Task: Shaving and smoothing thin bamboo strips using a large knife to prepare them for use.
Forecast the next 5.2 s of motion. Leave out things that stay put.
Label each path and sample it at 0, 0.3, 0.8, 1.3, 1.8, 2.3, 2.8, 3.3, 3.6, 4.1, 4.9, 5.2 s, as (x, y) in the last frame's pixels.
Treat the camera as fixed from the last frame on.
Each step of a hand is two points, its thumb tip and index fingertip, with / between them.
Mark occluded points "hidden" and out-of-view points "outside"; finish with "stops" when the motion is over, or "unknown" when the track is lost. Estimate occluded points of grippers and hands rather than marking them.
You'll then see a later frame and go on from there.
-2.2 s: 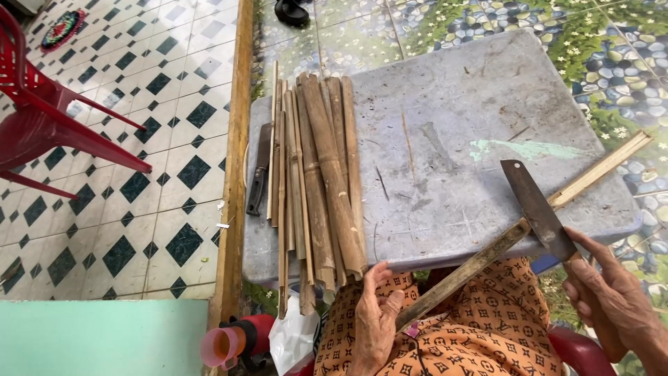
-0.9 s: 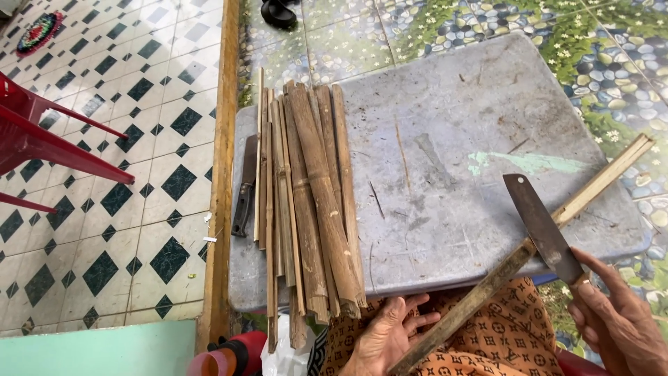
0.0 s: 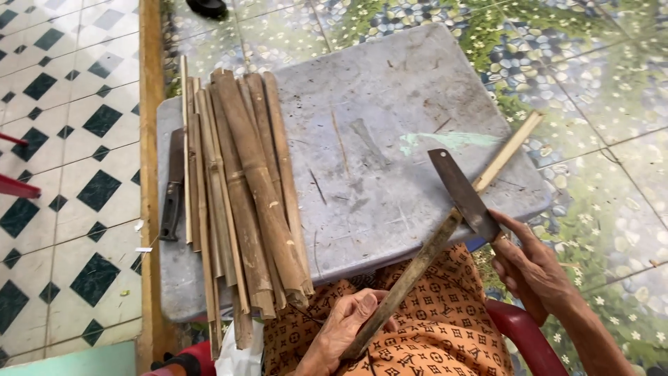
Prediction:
large knife with wooden handle: (484, 228) (489, 228) (495, 228) (490, 231) (528, 202) (530, 208) (577, 166) (576, 178) (565, 194) (551, 206) (528, 210) (522, 204)
left hand: (376, 294)/(396, 300) (392, 318)/(391, 315) (373, 299)/(369, 275) (374, 299)/(370, 275) (373, 299)/(370, 273) (374, 302)/(370, 274) (372, 302)/(369, 274) (369, 300)/(366, 274) (368, 301)/(366, 275) (374, 306)/(371, 278) stops
right hand: (504, 243)/(494, 213) (508, 244)/(499, 211) (513, 245)/(505, 212) (508, 250)/(499, 218) (544, 221)/(542, 187) (546, 225)/(542, 194) (583, 177)/(586, 148) (583, 189)/(583, 162) (579, 208)/(572, 179) (567, 235)/(562, 211) (547, 239)/(541, 210) (541, 235)/(536, 209)

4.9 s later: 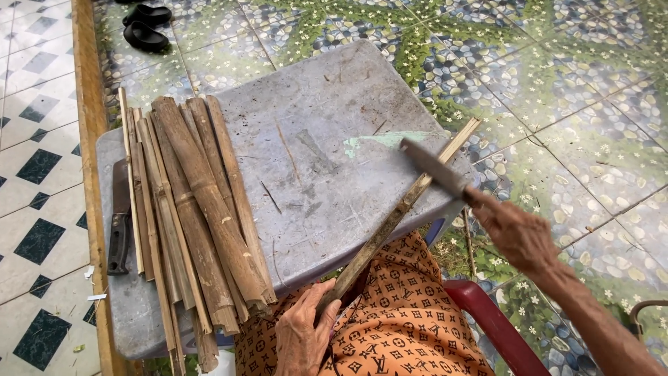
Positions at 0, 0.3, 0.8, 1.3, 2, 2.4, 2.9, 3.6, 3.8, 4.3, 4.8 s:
large knife with wooden handle: (462, 191) (457, 187) (470, 174) (470, 172) (476, 181) (471, 179) (477, 179) (487, 185) (520, 167) (457, 205) (486, 190)
long split bamboo strip: (401, 208) (400, 207) (402, 205) (400, 206) (403, 222) (403, 223) (404, 222) (406, 223) (404, 223) (397, 218) (398, 221)
left hand: (337, 301)/(334, 279) (338, 300)/(334, 280) (339, 300)/(334, 278) (335, 304)/(330, 281) (336, 316)/(334, 295) (333, 314)/(329, 295) (332, 316)/(329, 297) (332, 317)/(330, 296) (332, 316)/(330, 295) (332, 314)/(328, 288) (330, 313)/(325, 289)
right hand: (481, 213)/(472, 189) (477, 211)/(469, 189) (485, 192)/(481, 171) (489, 193)/(481, 170) (493, 205)/(489, 179) (491, 203)/(483, 180) (500, 204)/(491, 180) (507, 209)/(501, 187) (534, 187)/(533, 166) (479, 229)/(471, 200) (505, 217)/(502, 192)

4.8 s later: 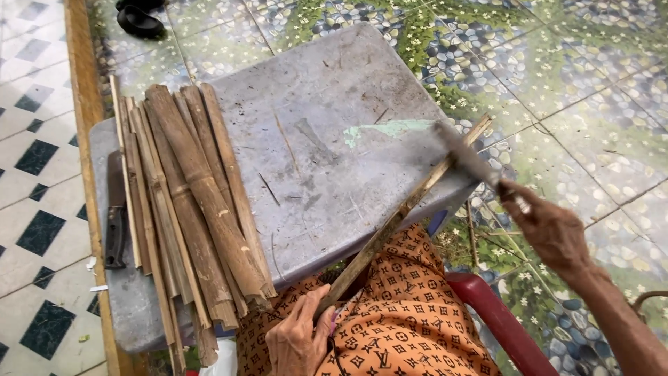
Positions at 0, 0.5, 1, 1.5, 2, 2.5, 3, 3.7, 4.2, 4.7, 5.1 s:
large knife with wooden handle: (493, 181) (462, 189) (504, 162) (536, 143) (439, 213) (479, 167) (511, 133) (456, 225) (483, 191) (428, 221) (417, 225)
long split bamboo strip: (401, 213) (403, 210) (404, 211) (402, 217) (391, 210) (396, 203) (396, 208) (345, 172) (395, 209) (387, 214) (391, 214)
left hand: (331, 307)/(326, 283) (329, 306)/(322, 292) (330, 308)/(324, 294) (340, 311)/(328, 291) (328, 305)/(329, 283) (328, 304)/(325, 281) (324, 307)/(322, 286) (305, 300)/(313, 284) (326, 307)/(336, 300) (328, 305)/(336, 294) (329, 307)/(328, 287)
right hand: (512, 209)/(509, 182) (487, 214)/(479, 189) (517, 182)/(518, 159) (542, 154)/(539, 145) (470, 240)/(458, 212) (496, 188)/(489, 167) (520, 142)/(519, 134) (488, 254)/(476, 222) (509, 223)/(503, 196) (463, 246)/(445, 227) (447, 249)/(434, 220)

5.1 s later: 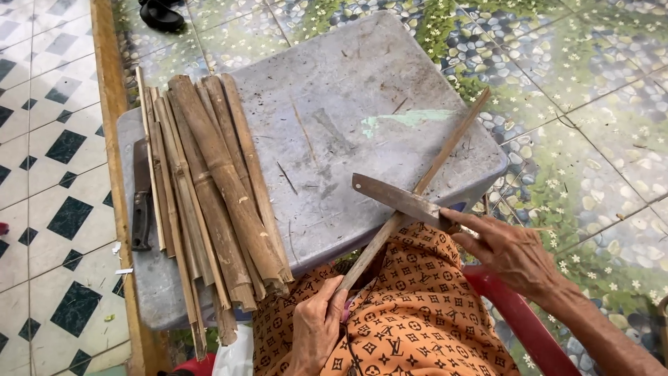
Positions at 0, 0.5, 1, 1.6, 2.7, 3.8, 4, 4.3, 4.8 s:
large knife with wooden handle: (434, 215) (432, 215) (465, 180) (537, 134) (475, 177) (462, 189) (519, 161) (490, 168) (510, 148)
long split bamboo strip: (408, 204) (411, 202) (413, 196) (417, 193) (409, 195) (417, 202) stops
right hand: (465, 240)/(453, 211) (463, 241)/(447, 214) (488, 202)/(481, 179) (546, 150)/(549, 132) (500, 200)/(489, 177) (486, 215)/(476, 190) (534, 185)/(532, 165) (510, 189)/(501, 169) (523, 166)/(522, 151)

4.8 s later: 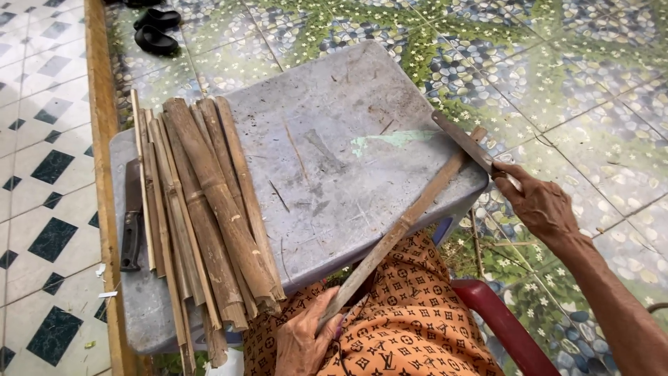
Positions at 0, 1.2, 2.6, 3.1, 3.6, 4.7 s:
large knife with wooden handle: (488, 166) (436, 219) (496, 157) (495, 159) (471, 178) (500, 145)
left hand: (338, 314)/(337, 284) (335, 309)/(335, 282) (335, 309)/(332, 284) (337, 307)/(339, 286) (338, 307)/(341, 290) (335, 304)/(350, 316)
right hand: (502, 183)/(500, 169) (464, 247)/(451, 221) (510, 177)/(506, 160) (512, 180)/(508, 165) (488, 198)/(483, 178) (510, 157)/(507, 145)

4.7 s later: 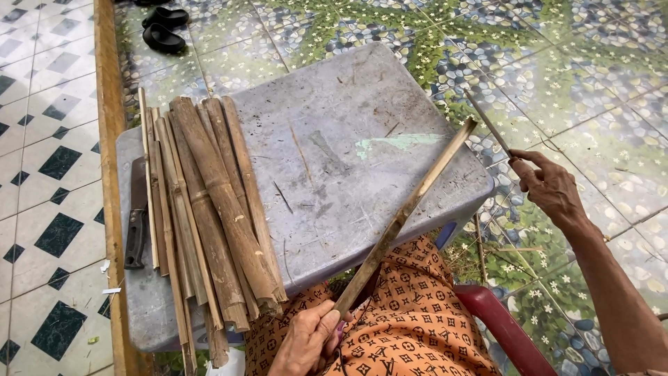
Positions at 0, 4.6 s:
large knife with wooden handle: (507, 151) (505, 181)
long split bamboo strip: (402, 216) (387, 244)
left hand: (338, 309)/(353, 321) (316, 346)/(314, 329)
right hand: (517, 163)/(514, 151) (512, 198)/(520, 165)

